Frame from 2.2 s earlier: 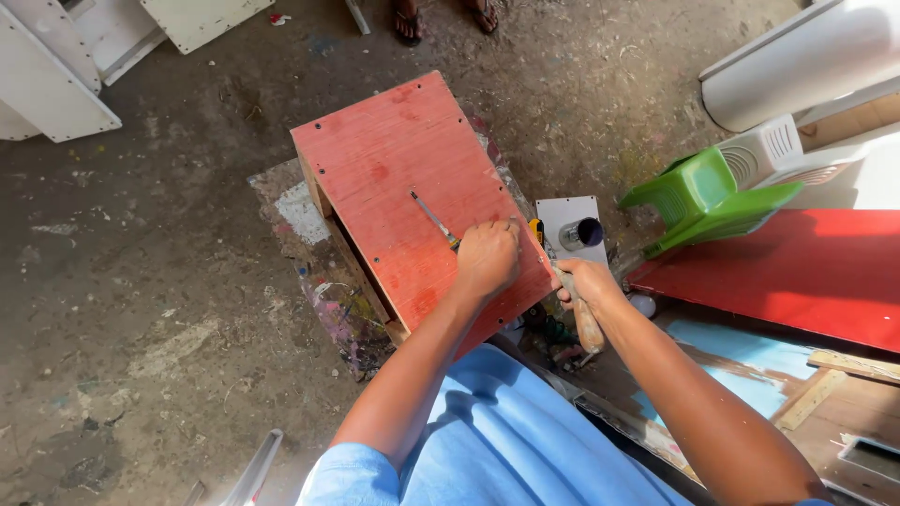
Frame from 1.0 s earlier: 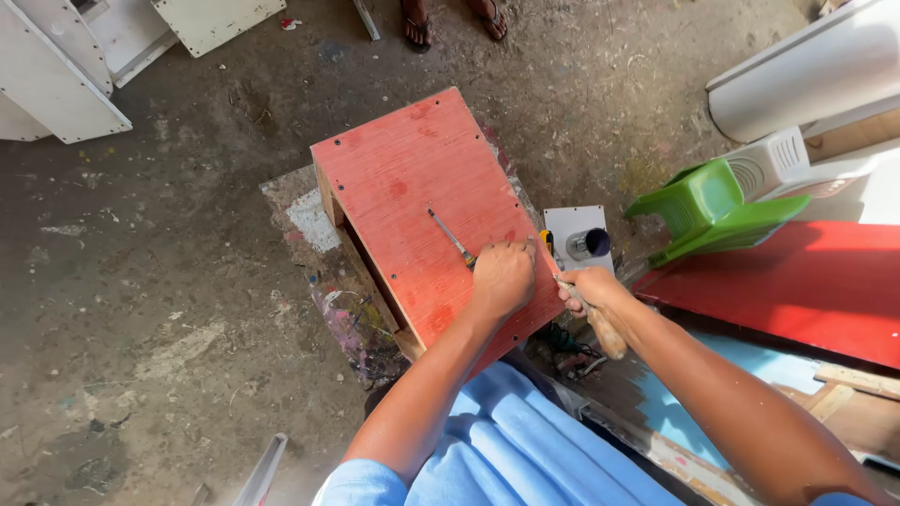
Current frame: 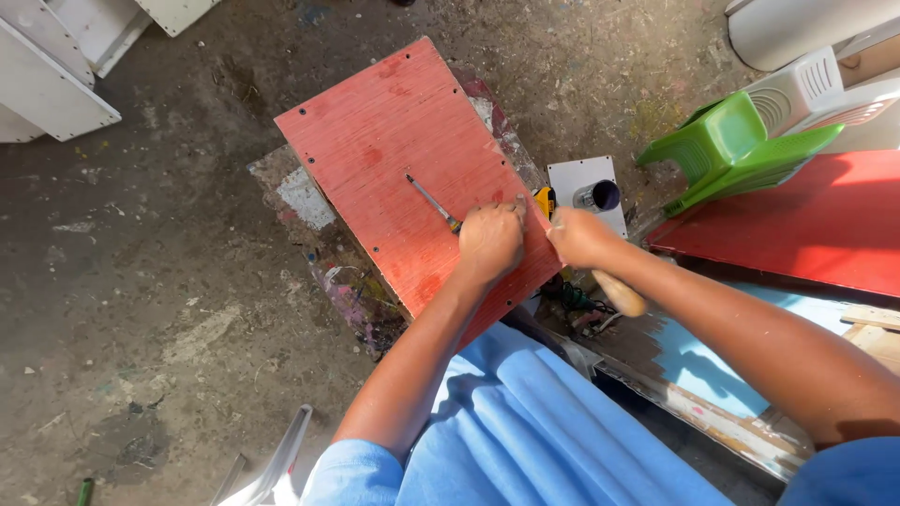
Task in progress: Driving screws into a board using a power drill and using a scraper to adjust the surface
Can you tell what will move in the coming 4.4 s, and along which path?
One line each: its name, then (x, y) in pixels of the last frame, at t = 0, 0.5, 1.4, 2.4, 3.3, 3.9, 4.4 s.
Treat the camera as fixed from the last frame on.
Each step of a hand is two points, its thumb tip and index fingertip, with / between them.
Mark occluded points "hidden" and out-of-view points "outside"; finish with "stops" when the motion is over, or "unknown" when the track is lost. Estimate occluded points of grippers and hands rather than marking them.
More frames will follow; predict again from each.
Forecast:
metal scraper with wooden handle: (598, 273) (634, 249) (566, 201) (543, 175) (556, 199) (586, 142) (571, 166)
left hand: (516, 226)/(517, 224) (535, 216)/(520, 201) (496, 186)/(480, 142) (507, 200)/(477, 147) (497, 190)/(477, 145) (514, 203)/(477, 147) (502, 196)/(476, 144)
right hand: (553, 233)/(551, 241) (632, 194)/(631, 196) (526, 162)/(530, 180) (514, 158)/(518, 161) (521, 167)/(522, 179) (542, 166)/(539, 154) (536, 176)/(542, 179)

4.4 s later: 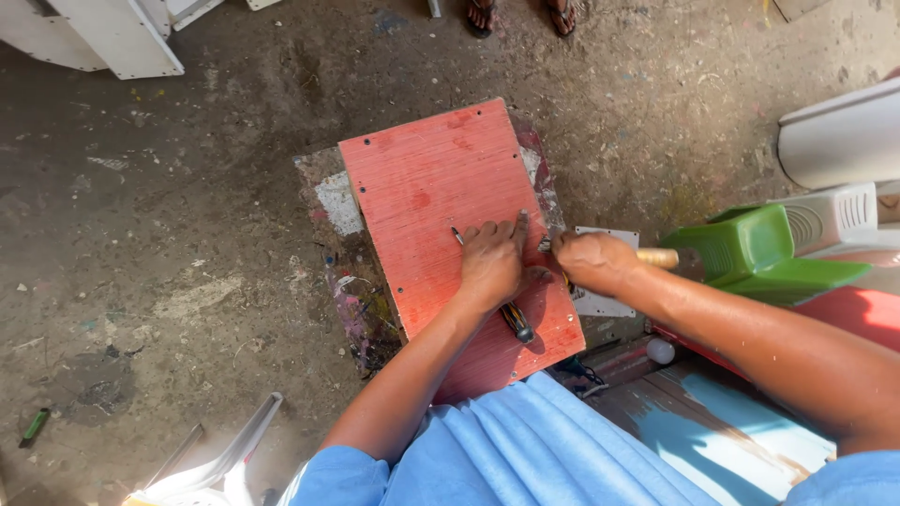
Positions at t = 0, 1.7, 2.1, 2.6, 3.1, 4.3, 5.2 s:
metal scraper with wooden handle: (609, 253) (565, 259) (667, 251) (585, 221) (552, 195) (561, 162) (582, 154)
screwdriver with black and yellow handle: (494, 287) (494, 287) (494, 287) (506, 287) (512, 277) stops
left hand: (538, 268)/(527, 212) (528, 256)/(526, 223) (539, 263)/(536, 244) (516, 207)/(496, 163) (521, 193)/(481, 161) (523, 208)/(484, 163) (521, 211)/(481, 163)
right hand: (573, 252)/(577, 256) (543, 237)/(540, 244) (671, 191)/(651, 200) (558, 177)/(561, 186) (530, 161)/(531, 183) (516, 159)/(528, 159) (543, 164)/(548, 159)

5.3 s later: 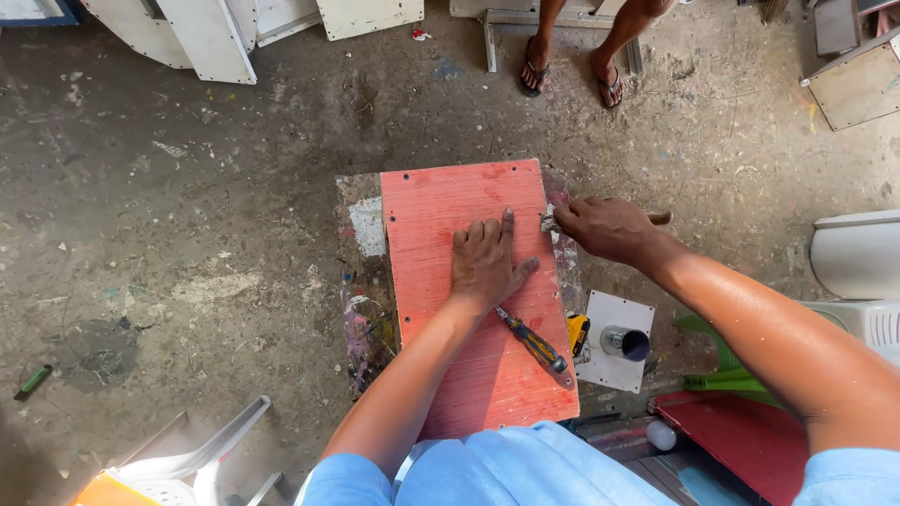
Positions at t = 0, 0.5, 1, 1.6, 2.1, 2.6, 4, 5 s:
metal scraper with wooden handle: (605, 219) (602, 232) (571, 253) (586, 224) (580, 237) (574, 222) (596, 228) (555, 163)
left hand: (538, 264)/(507, 213) (538, 265)/(509, 216) (538, 266)/(511, 215) (536, 265)/(508, 214) (536, 264)/(508, 215) (537, 262)/(509, 213) (542, 244)/(500, 213) (540, 257)/(508, 220)
right hand: (567, 226)/(568, 219) (560, 233)/(564, 236) (553, 217)/(547, 231) (554, 215)/(553, 214) (543, 215)/(549, 232) (551, 189)/(546, 203) (571, 195)/(570, 204) (530, 166)/(531, 164)

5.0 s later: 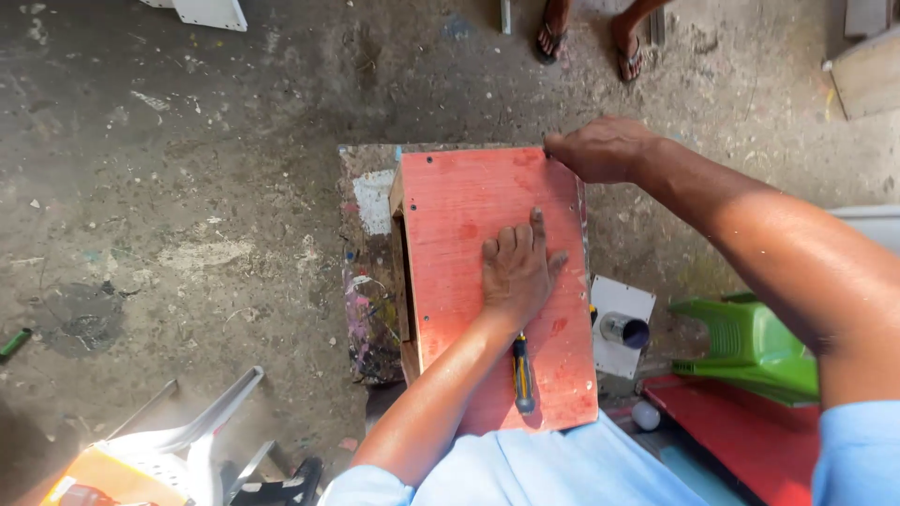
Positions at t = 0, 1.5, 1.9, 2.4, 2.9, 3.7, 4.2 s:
metal scraper with wooden handle: (593, 152) (571, 184) (618, 167) (616, 136) (618, 141) (596, 152) (563, 186)
right hand: (567, 153)/(565, 150) (556, 147)/(554, 156) (578, 164)/(581, 156) (583, 157)/(585, 153) (586, 160)/(585, 157) (562, 165)/(576, 172) (550, 152)/(540, 165)

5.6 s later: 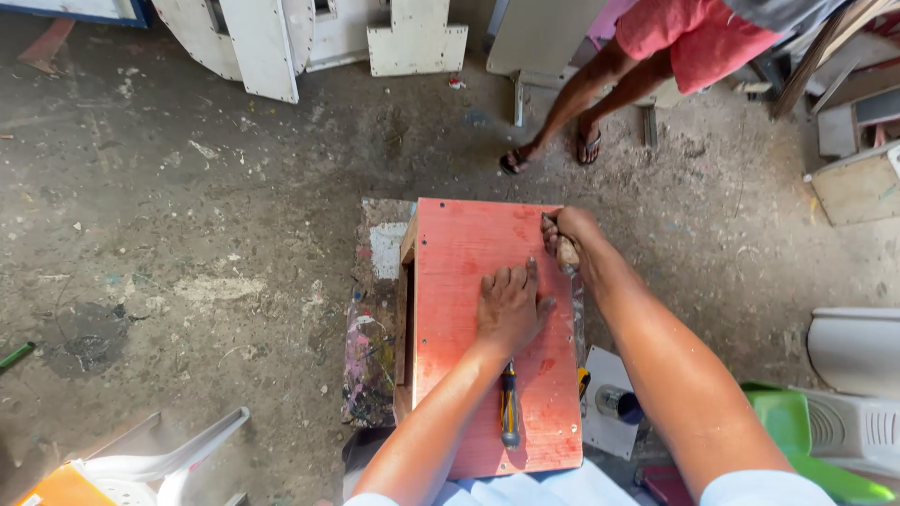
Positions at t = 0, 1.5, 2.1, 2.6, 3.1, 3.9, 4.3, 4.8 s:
metal scraper with wooden handle: (558, 240) (600, 234) (561, 244) (567, 231) (560, 250) (597, 269) (527, 317) (516, 309)
left hand: (551, 300)/(529, 262) (553, 304)/(534, 263) (553, 302)/(534, 266) (554, 301)/(535, 265) (554, 306)/(533, 268) (551, 305)/(540, 270) (542, 350)/(529, 326) (541, 331)/(530, 323)
right hand: (547, 217)/(543, 225) (570, 202)/(577, 214) (551, 218)/(550, 226) (548, 215)/(560, 219) (550, 220)/(546, 229) (585, 215)/(573, 224) (542, 280)/(536, 261) unknown

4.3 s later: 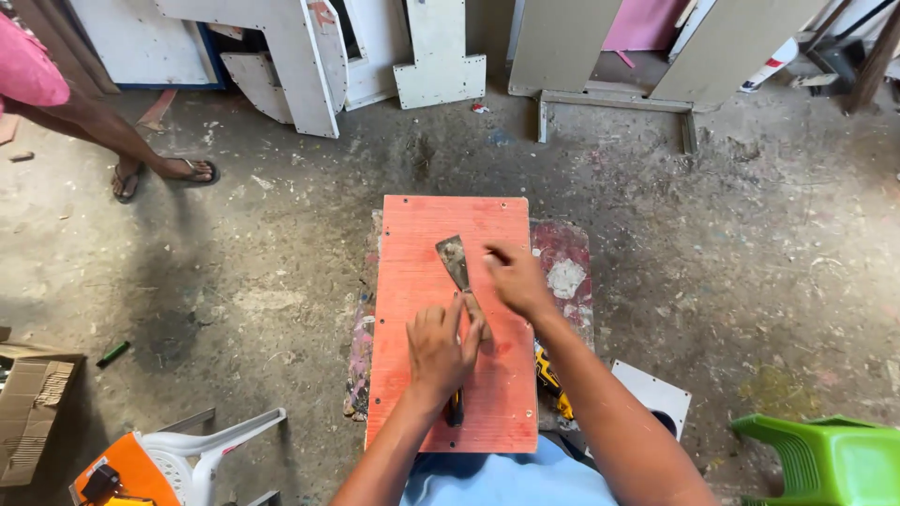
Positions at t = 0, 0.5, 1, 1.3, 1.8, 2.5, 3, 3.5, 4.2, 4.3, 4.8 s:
metal scraper with wooden handle: (465, 290) (464, 287) (464, 282) (466, 277) (467, 281) (452, 264) stops
screwdriver with black and yellow handle: (454, 385) (454, 385) (454, 385) (454, 385) (454, 385) (441, 359) stops
yellow and black cordless drill: (551, 382) (551, 382) (551, 382) (551, 382) (560, 372) (607, 423) outside outside outside stops
left hand: (481, 321)/(468, 299) (490, 308)/(481, 301) (472, 299)/(472, 297) (474, 299)/(475, 295) (476, 314)/(457, 284) (463, 368)/(473, 349) (481, 392)/(491, 391) (534, 421)/(552, 410) (544, 431)/(548, 436) (542, 421)/(548, 429) (541, 424)/(545, 425)

